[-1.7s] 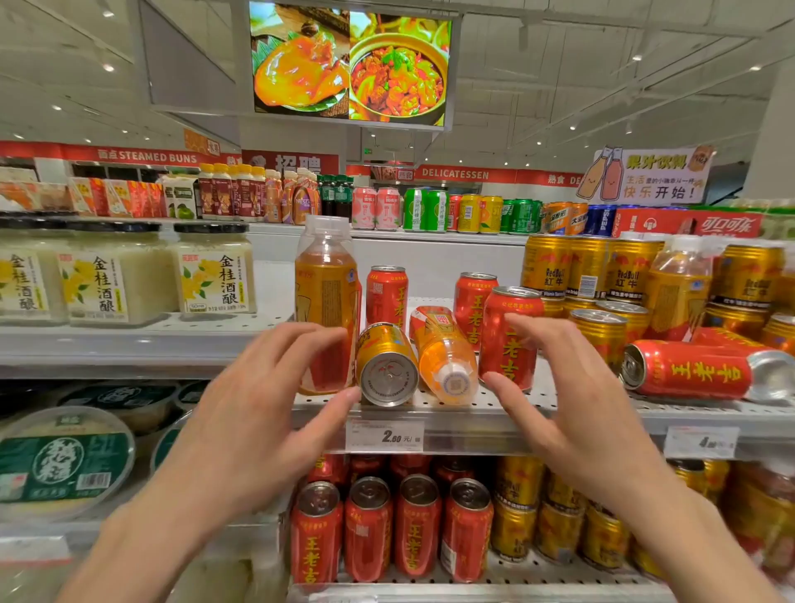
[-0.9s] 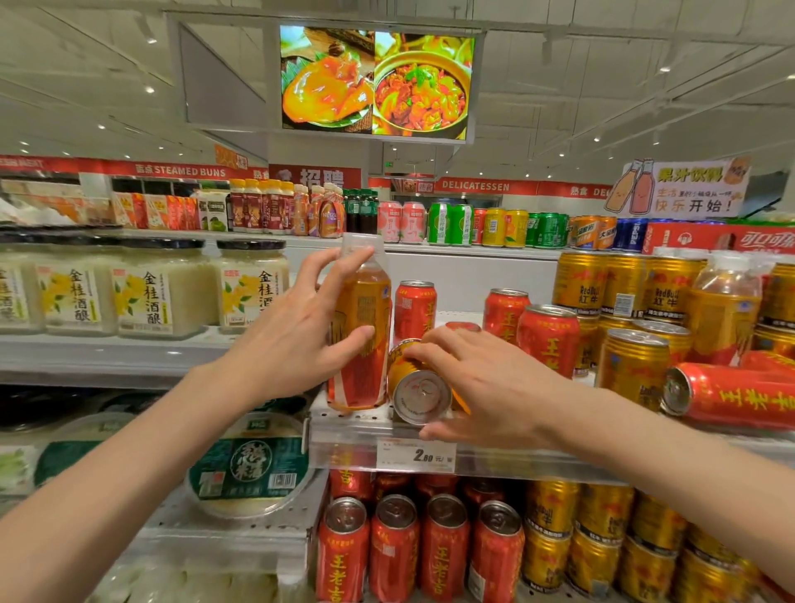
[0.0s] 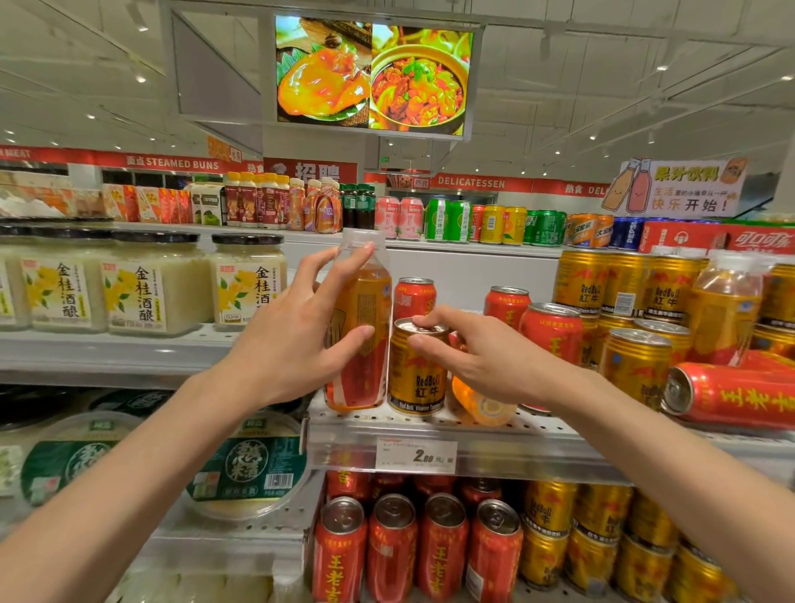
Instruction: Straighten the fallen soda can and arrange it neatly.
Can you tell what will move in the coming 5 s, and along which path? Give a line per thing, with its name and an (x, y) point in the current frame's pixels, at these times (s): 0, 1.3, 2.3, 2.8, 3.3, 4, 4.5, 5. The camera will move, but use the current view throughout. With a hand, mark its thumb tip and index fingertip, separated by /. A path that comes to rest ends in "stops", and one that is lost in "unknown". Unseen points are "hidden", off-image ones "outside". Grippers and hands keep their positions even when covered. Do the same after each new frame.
orange energy drink bottle: (479, 392) (482, 327) (477, 320) stops
red Wanglaoji can: (733, 397) (733, 397) (733, 397) (733, 397) (733, 397) (733, 397) (736, 396) (743, 368)
left hand: (372, 328)/(368, 239) (440, 366)/(421, 340) (412, 450)/(411, 399) (406, 566)/(405, 521) (640, 594)/(612, 546) (717, 524)/(704, 482) (672, 380)/(657, 335) (666, 377)/(653, 337)
right hand: (413, 334)/(410, 320) (478, 243)/(478, 229) (521, 387)/(526, 353) outside/(586, 578) (775, 601)/(759, 571) outside (753, 419)/(726, 344) (735, 378)/(724, 300)

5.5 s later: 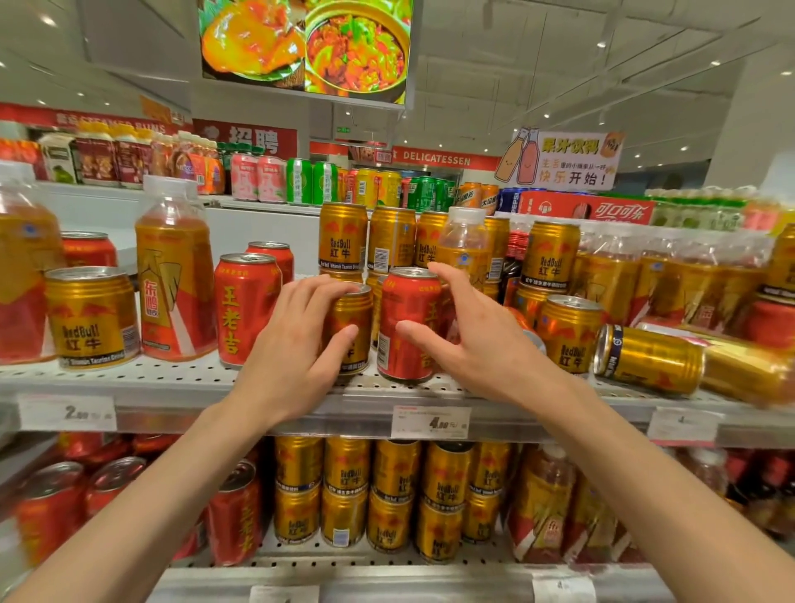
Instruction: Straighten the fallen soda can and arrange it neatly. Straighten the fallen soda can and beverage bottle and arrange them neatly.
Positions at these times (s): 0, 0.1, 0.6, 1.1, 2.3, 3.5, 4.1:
red Wanglaoji can: (527, 333) (524, 336) (507, 352) (502, 345) (477, 328) stops
left hand: (352, 327)/(352, 287) (353, 328)/(351, 284) (431, 320)/(421, 274) (427, 320)/(420, 273) (428, 322)/(422, 271) (503, 527)/(496, 493) (694, 481)/(688, 447)
right hand: (401, 324)/(430, 257) (426, 319)/(449, 252) (479, 357)/(486, 313) (488, 368)/(510, 308) (457, 357)/(506, 273) (661, 542)/(657, 517) outside

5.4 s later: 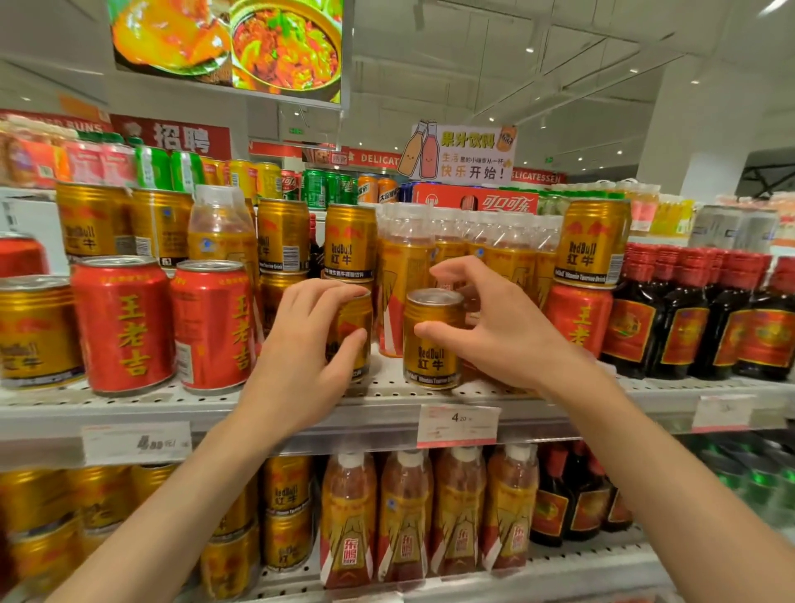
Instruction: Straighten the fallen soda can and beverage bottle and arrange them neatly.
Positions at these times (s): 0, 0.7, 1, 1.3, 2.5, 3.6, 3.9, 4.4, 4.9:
orange energy drink bottle: hidden (497, 346) (512, 351) (519, 313) (480, 296) stops
gold Red Bull can: (593, 241) (593, 241) (593, 241) (593, 241) (593, 241) (601, 229) (595, 230) (540, 351) (539, 351)
left hand: (360, 332)/(362, 291) (401, 333)/(392, 292) (427, 337)/(420, 299) (427, 335)/(421, 295) (424, 334)/(417, 296) (426, 334)/(418, 298) (426, 335)/(416, 301) (455, 341)/(416, 304) (458, 356)/(445, 297)
right hand: (417, 323)/(431, 272) (494, 353)/(506, 301) (521, 389)/(538, 314) (513, 323)/(564, 249) (466, 300)/(512, 261) (570, 237)/(640, 175) (566, 241)/(639, 169) (512, 369)/(566, 308) (514, 370)/(565, 307)

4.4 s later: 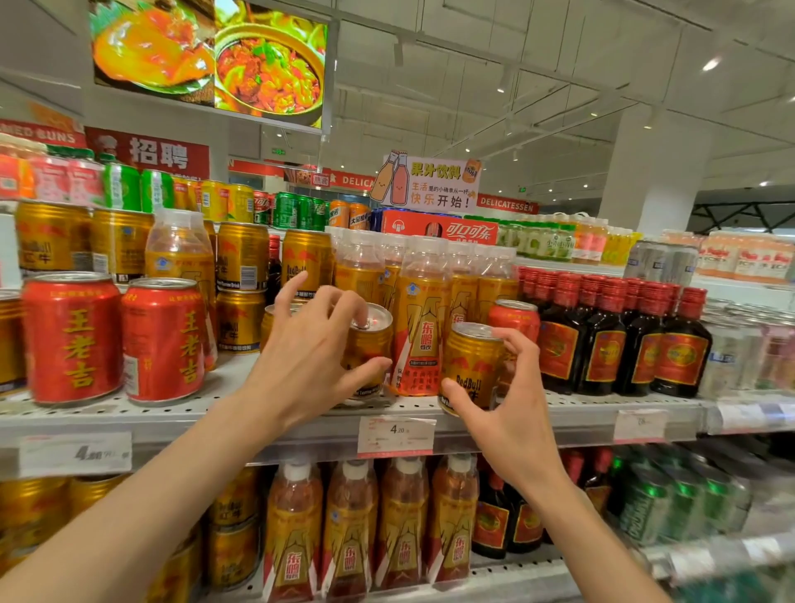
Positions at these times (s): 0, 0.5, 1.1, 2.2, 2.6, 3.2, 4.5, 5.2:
red Wanglaoji can: (72, 337) (72, 337) (72, 337) (72, 337) (72, 337) (72, 337) (72, 337) (42, 311)
gold Red Bull can: (365, 352) (375, 351) (366, 387) outside outside outside outside outside
gold Red Bull can: (472, 368) (472, 368) (494, 378) (108, 499) (111, 375) (202, 363) (198, 349) (198, 349)
left hand: (391, 358)/(359, 323) (396, 371)/(385, 317) (396, 388)/(350, 314) outside outside outside outside outside
right hand: (444, 384)/(491, 329) (446, 385)/(490, 328) (478, 387)/(520, 326) (68, 521)/(167, 422) (78, 381)/(141, 324) (165, 373)/(225, 318) (89, 306)/(139, 262) outside/(56, 230)

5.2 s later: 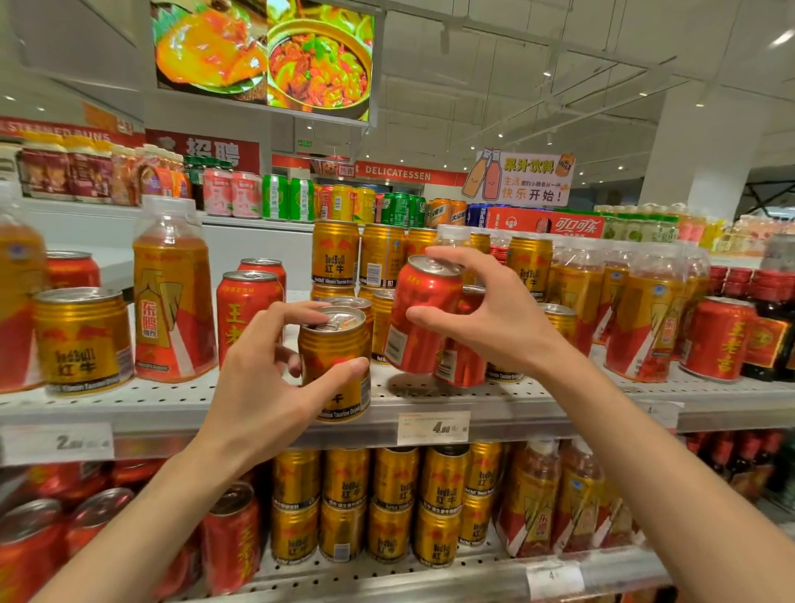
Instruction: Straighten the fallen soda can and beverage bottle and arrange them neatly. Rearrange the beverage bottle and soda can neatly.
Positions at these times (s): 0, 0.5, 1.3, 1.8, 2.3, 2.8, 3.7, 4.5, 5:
orange energy drink bottle: (173, 292) (173, 292) (173, 292) (173, 292) (173, 292) (173, 292) (173, 292) (171, 292) (133, 276)
red Wanglaoji can: (421, 316) (505, 356) (503, 372) (489, 497) (469, 572) (324, 558) (192, 352) (228, 336) (236, 335)
gold Red Bull can: (334, 363) (412, 351) (404, 343) stops
left hand: (358, 367)/(327, 318) (436, 360)/(405, 317) (410, 354)/(384, 296) (326, 433)/(314, 390) (271, 551)/(268, 518) (123, 521)/(124, 491) (76, 358)/(81, 306) (188, 275)/(164, 223) (143, 258)/(123, 195)
right hand: (410, 312)/(426, 251) (498, 343)/(504, 283) (498, 356)/(516, 298) (486, 484)/(503, 415) (459, 555)/(482, 480) (298, 540)/(356, 464) (155, 322)/(214, 279) (199, 345)/(260, 260) (212, 342)/(267, 254)

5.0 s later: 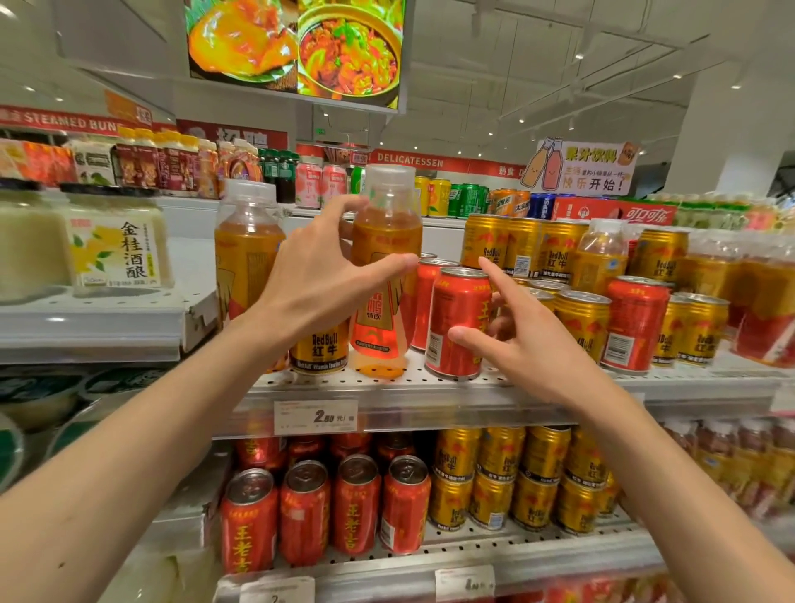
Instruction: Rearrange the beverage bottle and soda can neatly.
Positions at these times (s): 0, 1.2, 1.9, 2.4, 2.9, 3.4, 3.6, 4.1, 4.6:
orange energy drink bottle: (385, 270) (403, 355) (618, 485) (738, 494) outside outside outside outside outside
red Wanglaoji can: (457, 322) (446, 304) (446, 304) (446, 304) hidden hidden hidden hidden hidden
left hand: (414, 253)/(371, 195) (384, 292)/(387, 273) (498, 491)/(489, 465) (637, 476)/(615, 454) (684, 433)/(670, 423) outside/(790, 391) outside outside/(769, 293) outside/(786, 288)
right hand: (451, 328)/(482, 249) (378, 388)/(407, 322) (621, 517)/(614, 465) (756, 516)/(734, 468) outside outside outside outside outside

